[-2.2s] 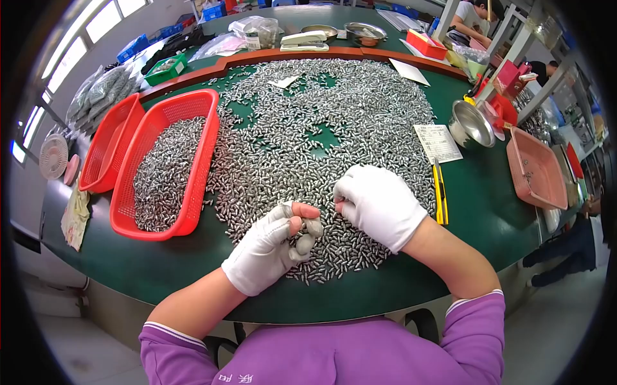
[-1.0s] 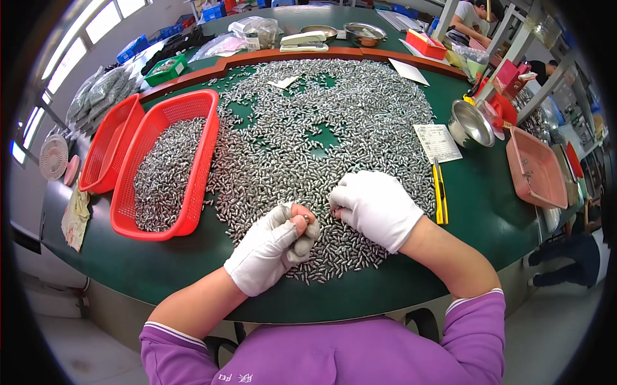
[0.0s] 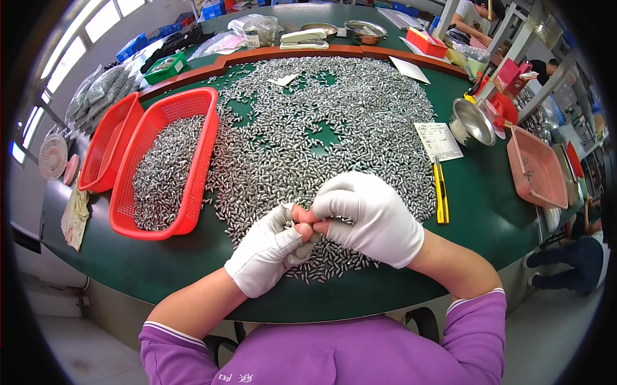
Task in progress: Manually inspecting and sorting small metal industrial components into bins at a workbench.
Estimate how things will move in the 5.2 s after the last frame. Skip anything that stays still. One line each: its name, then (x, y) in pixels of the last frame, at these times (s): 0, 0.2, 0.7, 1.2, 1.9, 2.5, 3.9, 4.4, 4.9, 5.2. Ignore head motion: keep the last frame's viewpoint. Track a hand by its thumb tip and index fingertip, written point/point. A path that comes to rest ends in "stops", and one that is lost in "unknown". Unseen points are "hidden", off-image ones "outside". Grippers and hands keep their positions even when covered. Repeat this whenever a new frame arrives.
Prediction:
small silver metal part: (313, 224) (312, 225) (339, 176) hidden hidden hidden hidden hidden hidden hidden
small silver metal part: hidden hidden hidden hidden hidden (330, 196) (313, 226) (313, 224) (312, 224) (306, 222)
left hand: (305, 227)/(304, 222) (305, 227)/(303, 223) (299, 220)/(305, 220) (289, 205)/(305, 214) (289, 206)/(304, 212) (297, 216)/(307, 217) (304, 227)/(305, 221) stops
right hand: (319, 229)/(315, 216) (318, 228)/(320, 217) (347, 180)/(350, 173) (468, 114)/(468, 107) (344, 193)/(347, 188) (338, 199)/(337, 190) (319, 234)/(322, 217) (322, 226)/(328, 214) (324, 224)/(330, 215) (331, 222)/(331, 208)

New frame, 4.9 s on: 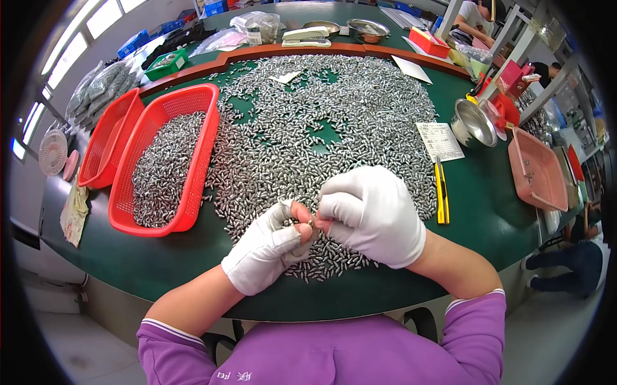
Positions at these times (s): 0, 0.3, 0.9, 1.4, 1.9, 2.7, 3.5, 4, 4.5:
left hand: (307, 228)/(305, 221) (304, 228)/(303, 217) (290, 209)/(300, 205) (283, 204)/(293, 204) (285, 204)/(296, 206) (308, 230)/(309, 218) (301, 217)/(309, 218) (300, 216)/(309, 218) (310, 227)/(313, 219)
right hand: (324, 222)/(330, 213) (331, 220)/(331, 207) (333, 227)/(333, 220) (330, 200)/(322, 185) (332, 204)/(332, 197) (315, 226)/(308, 217) (327, 211)/(326, 199) (334, 218)/(338, 211) (321, 226)/(319, 213)

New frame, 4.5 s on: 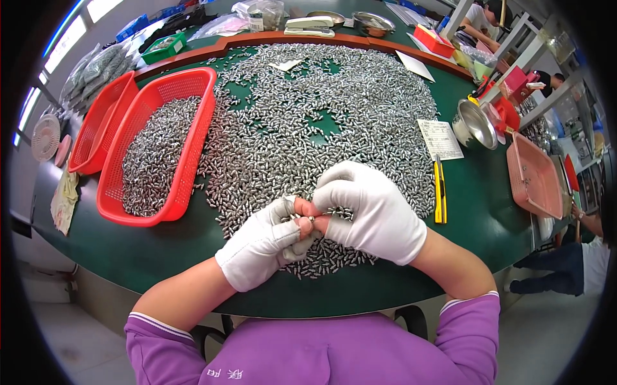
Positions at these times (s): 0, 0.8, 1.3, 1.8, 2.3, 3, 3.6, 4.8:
small silver metal part: hidden hidden hidden hidden hidden hidden (333, 189) (312, 219)
right hand: (318, 220)/(316, 206) (335, 202)/(338, 198) (320, 221)/(304, 207) (340, 204)/(344, 196) (344, 198)/(345, 192) (342, 199)/(340, 189) (337, 197)/(342, 190) (319, 222)/(318, 209)

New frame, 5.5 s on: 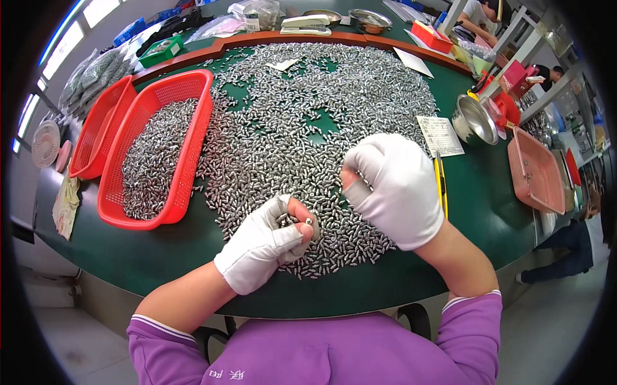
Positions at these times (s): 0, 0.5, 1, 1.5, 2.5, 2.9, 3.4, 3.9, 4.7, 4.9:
small silver metal part: hidden hidden hidden hidden hidden (314, 203) (306, 215) (304, 216) hidden hidden
left hand: (309, 228)/(302, 219) (309, 224)/(305, 220) (305, 217)/(309, 216) (300, 213)/(306, 214) (295, 213)/(303, 214) (298, 215)/(306, 211) (306, 219)/(305, 215) (300, 216)/(307, 215) (301, 214)/(307, 214) (298, 210)/(303, 211)
right hand: (347, 178)/(351, 173) (330, 203)/(331, 195) (343, 195)/(343, 184) (340, 218)/(343, 210) (323, 222)/(321, 212) (319, 207)/(320, 196) (321, 204)/(315, 190) (324, 215)/(331, 207) (337, 210)/(337, 200) (343, 215)/(342, 205)

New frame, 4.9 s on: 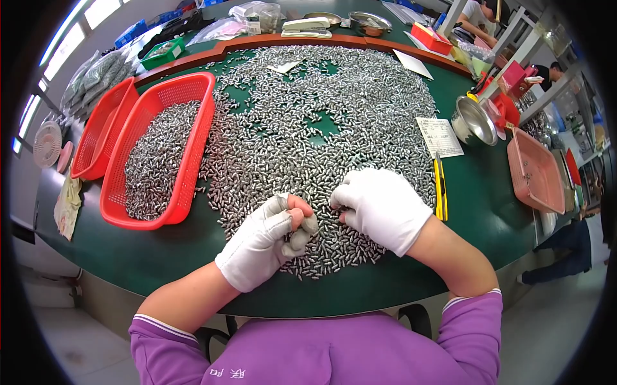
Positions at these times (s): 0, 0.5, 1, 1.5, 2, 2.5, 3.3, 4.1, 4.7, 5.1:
small silver metal part: hidden (324, 197) (312, 219) (312, 206) (316, 226) (313, 219) (307, 215) hidden hidden hidden
small silver metal part: hidden hidden hidden hidden hidden hidden hidden (324, 193) (314, 222) (308, 216)
left hand: (300, 211)/(304, 211) (302, 218)/(307, 213) (307, 225)/(305, 218) (295, 205)/(308, 215) (309, 223)/(319, 235) (307, 219)/(313, 215) (302, 214)/(314, 216) (303, 215)/(310, 215) (308, 221)/(311, 218) (301, 215)/(310, 219)
right hand: (344, 216)/(343, 206) (327, 205)/(329, 195) (315, 225)/(311, 215) (318, 215)/(316, 201) (317, 233)/(313, 220) (317, 222)/(314, 209) (337, 196)/(341, 191) (330, 197)/(333, 189) (318, 230)/(324, 208) (324, 219)/(323, 205)

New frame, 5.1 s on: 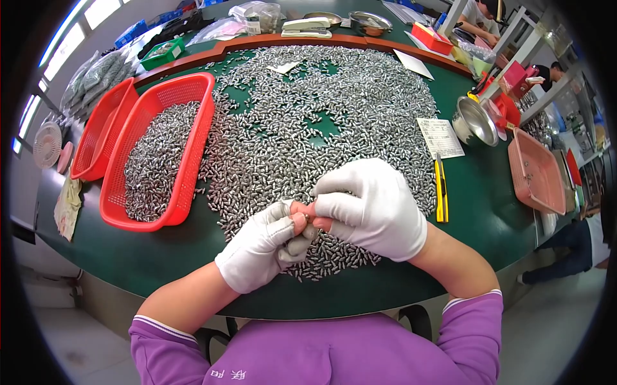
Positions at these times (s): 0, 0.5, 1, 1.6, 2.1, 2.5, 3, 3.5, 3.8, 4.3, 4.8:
small silver metal part: (308, 218) (289, 203) (289, 203) (293, 207) hidden hidden hidden hidden hidden hidden hidden
small silver metal part: hidden hidden hidden (331, 172) (313, 203) (307, 216) (300, 209) (298, 208) (300, 211) hidden hidden
small silver metal part: hidden hidden hidden hidden hidden hidden hidden hidden hidden (319, 202) (310, 221)
left hand: (300, 216)/(309, 221) (279, 198)/(291, 202) (280, 197)/(292, 204) (287, 203)/(293, 206) (295, 213)/(304, 206) (301, 218)/(303, 209) (294, 207)/(301, 211) (292, 204)/(300, 211) (296, 209)/(300, 210) (298, 217)/(304, 209) (304, 222)/(309, 219)
right hand: (323, 220)/(323, 206) (331, 177)/(327, 169) (341, 131)/(344, 125) (333, 181)/(329, 165) (315, 216)/(307, 197) (311, 221)/(299, 187) (345, 168)/(354, 161) (331, 215)/(332, 206) (337, 214)/(338, 207) (327, 204)/(331, 196) (318, 221)/(314, 206)

